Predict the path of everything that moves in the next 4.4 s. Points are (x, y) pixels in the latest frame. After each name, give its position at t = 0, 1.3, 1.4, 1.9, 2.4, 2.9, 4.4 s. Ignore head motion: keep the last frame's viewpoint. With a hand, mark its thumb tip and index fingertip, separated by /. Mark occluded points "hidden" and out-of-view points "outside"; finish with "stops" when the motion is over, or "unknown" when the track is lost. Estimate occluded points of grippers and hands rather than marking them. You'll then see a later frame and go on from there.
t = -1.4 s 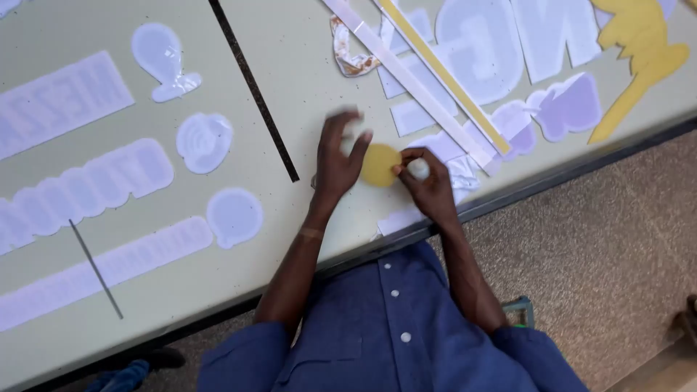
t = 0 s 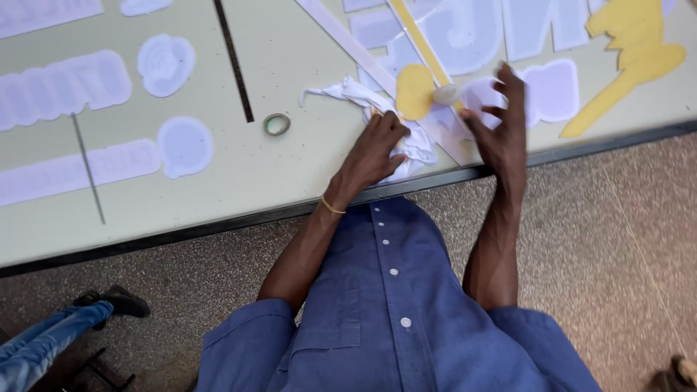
white rag: (387, 122) (272, 117) (271, 105) (211, 185) (188, 3) outside outside
small tape roll with green core: (277, 124) (202, 112) (177, 110) (109, 82) (109, 28) (130, 6) outside
left hand: (405, 159)/(407, 137) (219, 116)/(211, 95) (190, 109)/(184, 89) (115, 84)/(115, 71) (117, 30)/(112, 18) (138, 7)/outside outside
right hand: (461, 111)/(500, 69) (287, 151)/(273, 116) (291, 123)/(274, 96) (247, 198)/(224, 204) (233, 24)/(210, 15) outside outside

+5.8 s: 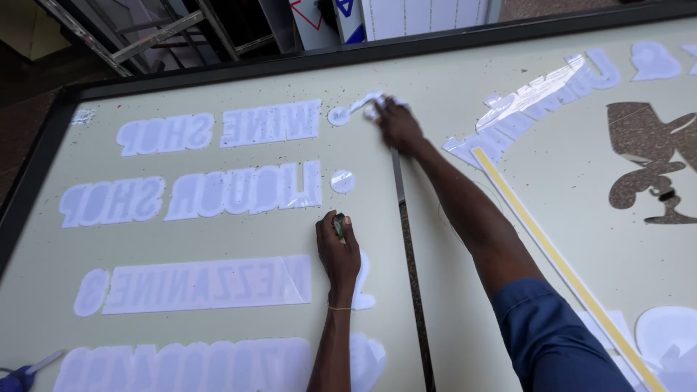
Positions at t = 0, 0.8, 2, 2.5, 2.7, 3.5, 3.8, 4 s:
white rag: (376, 107) (534, 216) (387, 281) outside (453, 341) outside outside outside
small tape roll with green core: (339, 225) (351, 292) outside outside outside outside outside outside
left hand: (343, 218)/(335, 214) (350, 282)/(348, 270) outside outside outside outside outside outside
right hand: (376, 123)/(374, 103) (552, 235)/(547, 223) (394, 306)/(377, 282) outside (476, 374)/(454, 349) outside outside outside

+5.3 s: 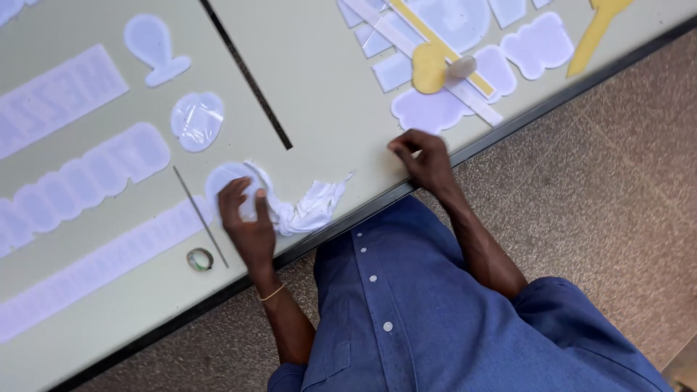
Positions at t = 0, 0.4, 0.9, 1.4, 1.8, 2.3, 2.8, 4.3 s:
small translucent glue bottle: (461, 69) (461, 69) (461, 65) (475, 64) (475, 86) (438, 98) (400, 119) (381, 115)
long white strip with yellow stripe: (419, 25) (419, 25) (419, 25) outside outside (336, 7) (223, 29) (204, 31)
left hand: (261, 190)/(252, 181) (401, 136)/(405, 130) (451, 112)/(444, 103) (440, 43)/(407, 47) (391, 35)/(375, 13) (343, 42)/(341, 13) (258, 63)/(266, 59) (244, 65)/(220, 52)
right hand: (389, 145)/(392, 144) (458, 88)/(477, 56) (457, 75)/(459, 57) (461, 83)/(464, 66) (447, 110)/(455, 89) (413, 116)/(418, 101) (377, 138)/(383, 124) (363, 124)/(370, 114)

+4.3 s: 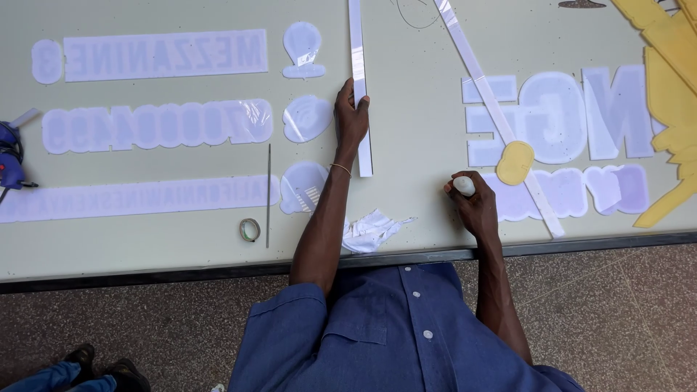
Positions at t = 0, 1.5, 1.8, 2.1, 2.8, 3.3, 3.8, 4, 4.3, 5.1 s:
small translucent glue bottle: (464, 186) (439, 138) (437, 139) stops
long white strip with yellow stripe: (358, 60) (364, 118) (363, 110) (359, 96) (361, 108) (358, 101) (359, 98) (358, 90) (361, 90) (366, 124)
left hand: (365, 94)/(351, 77) (364, 174)/(359, 137) (364, 174)/(362, 142) (366, 175)/(363, 144) (373, 164)/(360, 147) (364, 158)/(358, 134) (356, 159)/(354, 140) stops
right hand: (444, 186)/(453, 180) (433, 145)/(437, 135) (431, 146)/(435, 134) (431, 146)/(435, 136) (437, 156)/(448, 154) (372, 178)/(368, 156) (367, 175)/(366, 154) (367, 174)/(367, 150) (364, 179)/(368, 149) (378, 157)/(368, 149)

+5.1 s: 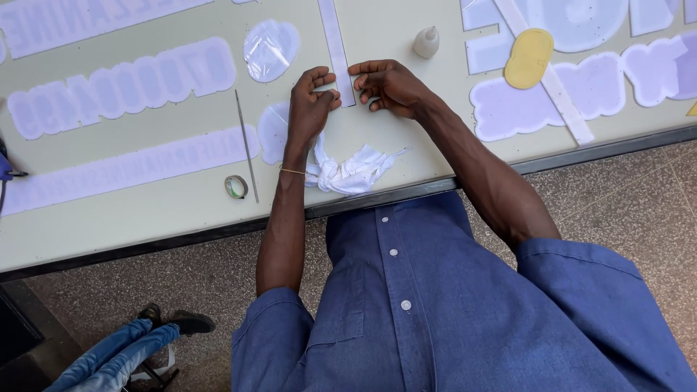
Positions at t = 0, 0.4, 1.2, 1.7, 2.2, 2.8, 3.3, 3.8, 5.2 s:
long white strip with yellow stripe: (334, 41) (336, 43) (342, 55) (337, 45) (337, 46) (335, 37) (334, 29) (333, 24) outside
left hand: (333, 92)/(328, 71) (335, 97)/(333, 77) (343, 103)/(340, 75) (342, 107)/(337, 74) (343, 106)/(340, 74) (346, 106)/(342, 77) (348, 106)/(343, 82) (348, 106)/(344, 81) (353, 58)/(335, 46)
right hand: (360, 83)/(347, 75) (369, 87)/(358, 83) (374, 108)/(362, 94) (371, 107)/(359, 98) (375, 114)/(359, 103) (377, 117)/(361, 109) (375, 115)/(360, 105) (374, 115)/(359, 104) (367, 106)/(359, 95)

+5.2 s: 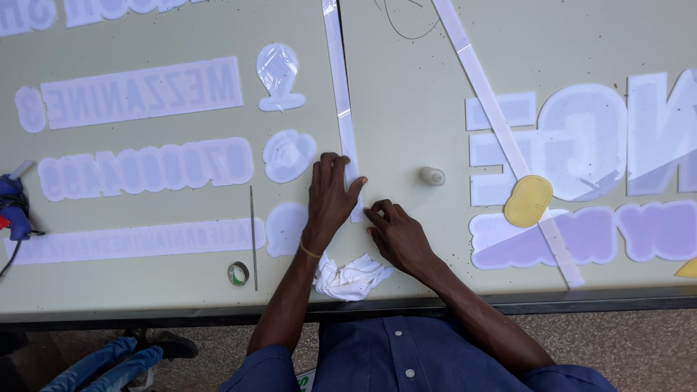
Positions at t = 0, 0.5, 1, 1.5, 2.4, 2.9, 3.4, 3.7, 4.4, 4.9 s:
long white strip with yellow stripe: (340, 82) (335, 74) (319, 85) (320, 94) (324, 91) (327, 109) (334, 116) (340, 105) (337, 90) (332, 86)
left hand: (363, 180)/(348, 165) (337, 178)/(334, 160) (320, 176)/(317, 153) (320, 170)/(319, 151) (334, 173)/(326, 150) (334, 182)/(331, 152) (346, 186)/(343, 154) (355, 187)/(349, 154) (360, 188)/(349, 153) (359, 180)/(344, 147)
right hand: (371, 228)/(365, 214) (372, 227)/(368, 212) (374, 228)/(369, 213) (374, 227)/(368, 212) (375, 229)/(370, 213) (375, 222)/(371, 209) (355, 244)/(356, 203) (353, 244)/(357, 198) (348, 249)/(359, 192) (359, 230)/(361, 189)

